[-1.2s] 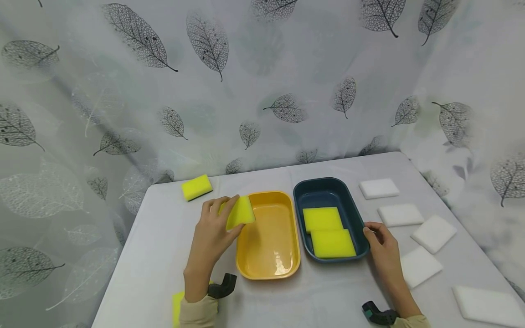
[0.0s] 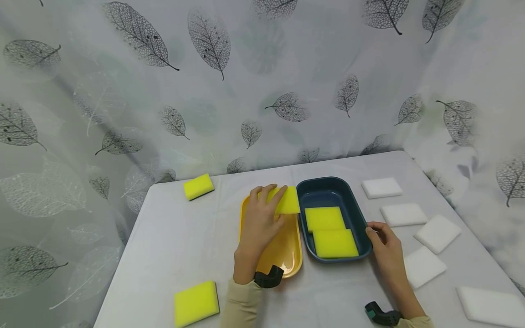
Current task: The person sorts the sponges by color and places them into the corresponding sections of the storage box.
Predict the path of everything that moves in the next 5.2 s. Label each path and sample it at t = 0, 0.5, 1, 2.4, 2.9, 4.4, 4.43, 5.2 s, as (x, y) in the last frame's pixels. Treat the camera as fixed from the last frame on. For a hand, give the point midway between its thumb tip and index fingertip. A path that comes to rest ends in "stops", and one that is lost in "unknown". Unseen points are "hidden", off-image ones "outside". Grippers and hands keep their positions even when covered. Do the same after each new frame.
yellow sponge: (285, 200) (307, 195) (322, 191) (328, 199) (328, 200) (324, 198) stops
left hand: (285, 200) (308, 197) (322, 192) (321, 197) (322, 198) (320, 214) (319, 214) (293, 226)

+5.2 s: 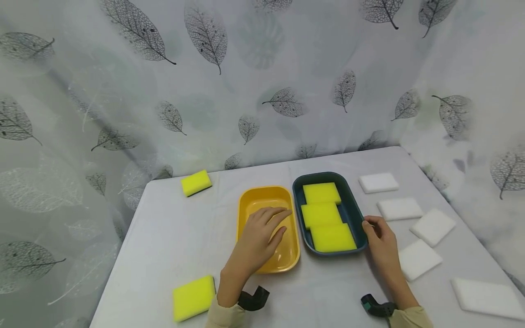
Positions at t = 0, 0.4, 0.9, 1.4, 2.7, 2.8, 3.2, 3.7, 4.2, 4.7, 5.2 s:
yellow sponge: (194, 298) (194, 298) (194, 298) (194, 298) (194, 298) (194, 298) (205, 294) (204, 293) (205, 298) (208, 300) (209, 294)
left hand: (291, 221) (270, 224) (249, 225) (235, 233) (217, 269) (217, 270) (216, 275) (214, 279) (213, 281) (213, 278) (215, 266)

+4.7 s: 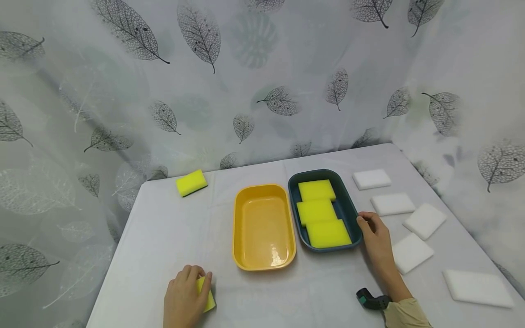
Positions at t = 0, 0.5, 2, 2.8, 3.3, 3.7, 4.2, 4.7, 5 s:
yellow sponge: (205, 293) (206, 286) (207, 268) (220, 251) (231, 238) (244, 231) (257, 220) (274, 208) (282, 205)
left hand: (209, 276) (211, 265) (206, 263) (211, 250) (220, 233) (231, 223) (246, 214) (267, 209) (275, 206)

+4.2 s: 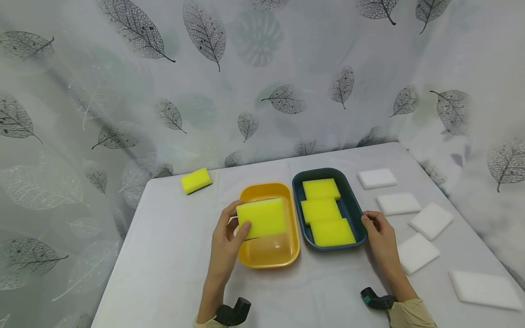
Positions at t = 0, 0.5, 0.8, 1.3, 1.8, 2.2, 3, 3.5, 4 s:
yellow sponge: (261, 218) (278, 206) (286, 203) (301, 197) (313, 188) (318, 187) (319, 192) stops
left hand: (250, 212) (271, 207) (279, 205) (293, 199) (304, 190) (308, 189) stops

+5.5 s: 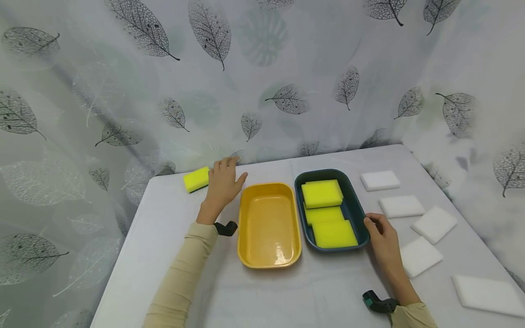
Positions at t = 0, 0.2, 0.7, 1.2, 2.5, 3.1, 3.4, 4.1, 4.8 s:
yellow sponge: (198, 179) (198, 179) (198, 179) (200, 175) (200, 179) (211, 186) (220, 187) (234, 184) (254, 191)
left hand: (243, 166) (234, 164) (212, 169) (201, 177) (202, 186) (215, 194) (222, 198) (235, 198) (256, 207)

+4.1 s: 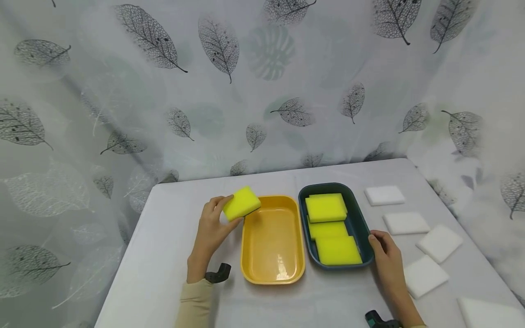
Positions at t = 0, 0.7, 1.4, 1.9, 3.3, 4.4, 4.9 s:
yellow sponge: (242, 204) (263, 213) (282, 217) (299, 221) (334, 232) stops
left hand: (239, 209) (259, 218) (280, 222) (296, 223) (330, 233) (327, 239) (308, 228)

